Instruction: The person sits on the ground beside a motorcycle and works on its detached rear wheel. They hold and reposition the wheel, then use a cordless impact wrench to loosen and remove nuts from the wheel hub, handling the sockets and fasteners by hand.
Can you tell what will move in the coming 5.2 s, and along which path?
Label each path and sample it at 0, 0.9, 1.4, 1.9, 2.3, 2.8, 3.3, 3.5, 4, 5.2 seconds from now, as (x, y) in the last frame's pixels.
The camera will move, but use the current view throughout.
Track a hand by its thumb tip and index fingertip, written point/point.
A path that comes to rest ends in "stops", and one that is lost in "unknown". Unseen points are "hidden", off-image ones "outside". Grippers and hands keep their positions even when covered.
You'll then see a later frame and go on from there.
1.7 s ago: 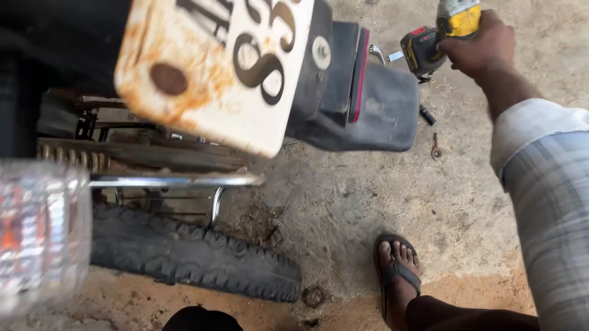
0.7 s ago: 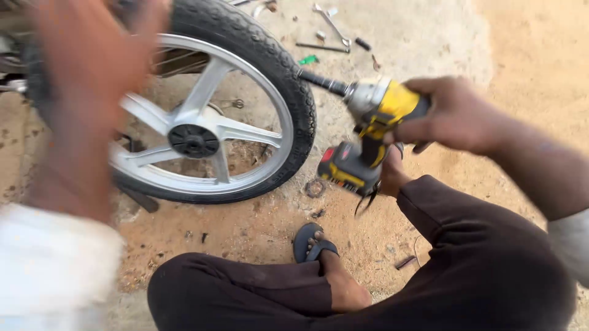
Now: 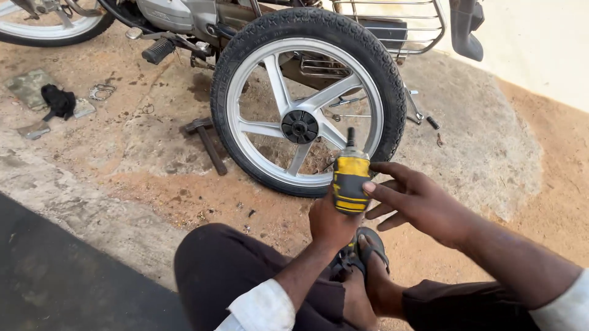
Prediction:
yellow and black cordless impact wrench: (351, 187) (330, 220) (329, 217) (329, 213) (328, 211) (325, 213) (328, 216) (328, 217) (328, 213) (316, 200)
long black socket: (351, 139) (371, 200) (364, 194) (364, 191) (359, 185) (343, 188) (343, 193) (340, 192) (344, 189) (328, 171)
left hand: (363, 204)/(348, 182) (341, 224)/(351, 217) (340, 218)/(343, 216) (334, 213)/(346, 207) (333, 207)/(344, 203) (340, 208)/(334, 206) (340, 210)/(339, 210) (340, 208)/(340, 210) (340, 206)/(338, 206) (328, 191)/(322, 189)
right hand: (368, 183)/(377, 168) (367, 203)/(371, 200) (363, 199)/(369, 196) (364, 180)/(371, 193) (358, 171)/(373, 192) (344, 179)/(344, 181) (338, 196)/(329, 185) (337, 194)/(326, 180) (334, 192)/(327, 181) (333, 173)/(337, 165)

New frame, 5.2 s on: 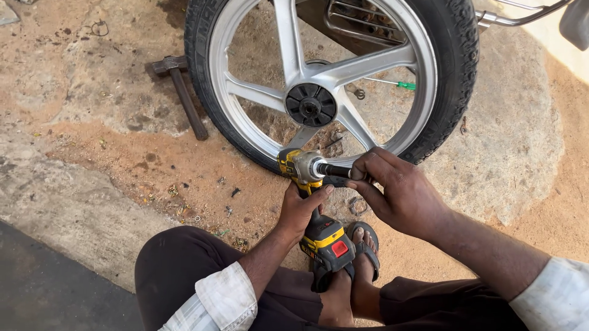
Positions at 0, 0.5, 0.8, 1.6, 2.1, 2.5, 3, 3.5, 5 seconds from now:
yellow and black cordless impact wrench: (311, 198) (295, 179) (282, 174) (268, 178) (256, 183) (256, 182) (255, 183) (262, 187) (287, 194)
long black socket: (337, 171) (341, 157) (346, 146) (322, 128) (302, 138) (302, 142) (299, 142) (307, 146) (343, 176)
thin dark metal rod: (331, 143) (331, 143) (331, 143) (331, 143) hidden hidden hidden hidden (377, 176)
left hand: (329, 190)/(320, 184) (315, 180)/(305, 169) (301, 181)/(297, 167) (288, 180)/(289, 165) (275, 181)/(274, 170) (274, 180)/(272, 170) (272, 182)/(270, 173) (280, 183)/(279, 175) (299, 196)/(305, 186)
right hand: (351, 187)/(359, 177) (368, 171)/(366, 157) (381, 153)/(376, 140) (361, 152)/(360, 150) (322, 148)/(318, 145) (310, 138)/(306, 128) (308, 138)/(308, 133) (303, 143)/(303, 141) (381, 189)/(382, 176)

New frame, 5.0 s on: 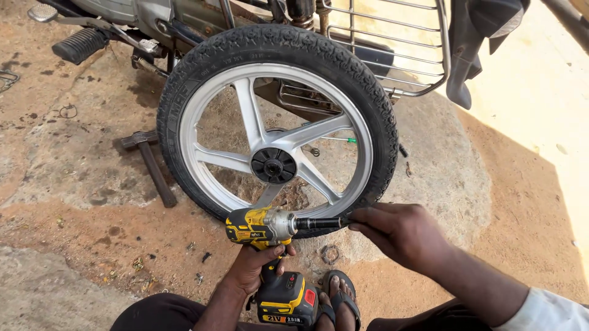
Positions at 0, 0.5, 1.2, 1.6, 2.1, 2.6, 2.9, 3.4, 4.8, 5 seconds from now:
yellow and black cordless impact wrench: (269, 248) (273, 247) (274, 245) (275, 246) (271, 245) (269, 246) (274, 246) (276, 245) (283, 245) (286, 255)
long black socket: (319, 223) (323, 224) (324, 222) (324, 223) (326, 225) (324, 228) (320, 220) (320, 222) (347, 244) (333, 264)
thin dark metal rod: (348, 222) (353, 221) (361, 218) (359, 219) (352, 223) (351, 227) (352, 211) (359, 214) hidden hidden
left hand: (280, 249)/(285, 238) (286, 248)/(289, 238) (286, 247)/(291, 234) (286, 246)/(291, 235) (287, 250)/(290, 237) (287, 250)/(290, 238) (284, 245)/(289, 233) (285, 245)/(290, 235) (303, 263)/(303, 248) (303, 275)/(304, 246)
right hand: (353, 232)/(353, 220) (353, 226)/(358, 217) (360, 226)/(361, 213) (359, 227)/(361, 215) (359, 228)/(359, 222) (358, 232)/(352, 220) (357, 215)/(359, 204) (370, 220)/(368, 210) (360, 247)/(346, 244) (334, 266)/(329, 262)

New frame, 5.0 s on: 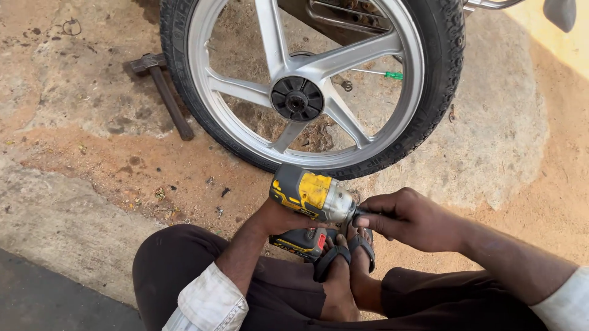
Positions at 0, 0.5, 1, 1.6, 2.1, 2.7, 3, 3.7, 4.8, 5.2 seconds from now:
yellow and black cordless impact wrench: (307, 202) (222, 162) (246, 159) (236, 152) (236, 155) stops
long black socket: (360, 217) (380, 186) (346, 111) (342, 108) (347, 107) (347, 120) (345, 119) (333, 120) (328, 105) (326, 104)
left hand: (323, 224)/(328, 196) (243, 162)/(239, 139) (267, 152)/(264, 146) (257, 144)/(255, 141) stops
right hand: (362, 220)/(354, 214) (379, 183)/(384, 184) (351, 110)/(354, 103) (347, 116)/(348, 105) (349, 118)/(356, 106) (356, 124)/(363, 112) (353, 128)/(357, 116) (349, 112)/(347, 116) (332, 100)/(337, 91) (336, 108)/(342, 94)

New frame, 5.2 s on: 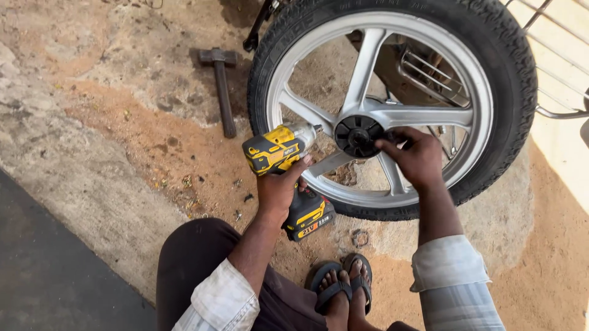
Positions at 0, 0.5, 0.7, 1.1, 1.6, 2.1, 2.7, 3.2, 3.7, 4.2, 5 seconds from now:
long black socket: (375, 141) (375, 139) (384, 157) (384, 139) (387, 141) (399, 125) (397, 131) (397, 124) (404, 127) (398, 147) (395, 140)
right hand: (385, 147)/(392, 137) (388, 144)/(393, 131) (390, 153)/(388, 140) (390, 150)/(395, 139) (396, 143)/(402, 133) (417, 121)/(415, 117) (407, 137)/(404, 132) (407, 128)/(412, 118) (420, 130)/(422, 120) (412, 142)/(407, 132) (408, 145)/(416, 134)

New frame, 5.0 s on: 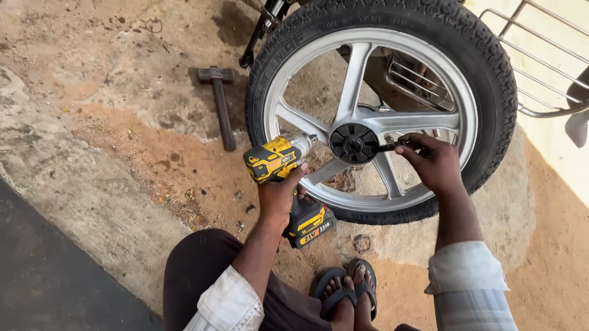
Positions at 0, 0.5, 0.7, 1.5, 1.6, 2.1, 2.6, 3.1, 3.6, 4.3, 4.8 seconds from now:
long black socket: (387, 147) (379, 162) (391, 150) (397, 171) (398, 173) (372, 167) (371, 182) (373, 174) (366, 173) (352, 185) (352, 176)
right hand: (400, 150)/(407, 140) (397, 164)/(398, 150) (400, 159)/(404, 150) (418, 172)/(409, 168) (419, 172)/(409, 168) (387, 174)/(383, 175) (368, 182)/(377, 175) (368, 184)/(379, 188) (366, 182)/(368, 199) (352, 188)/(359, 191) (357, 186)/(362, 197)

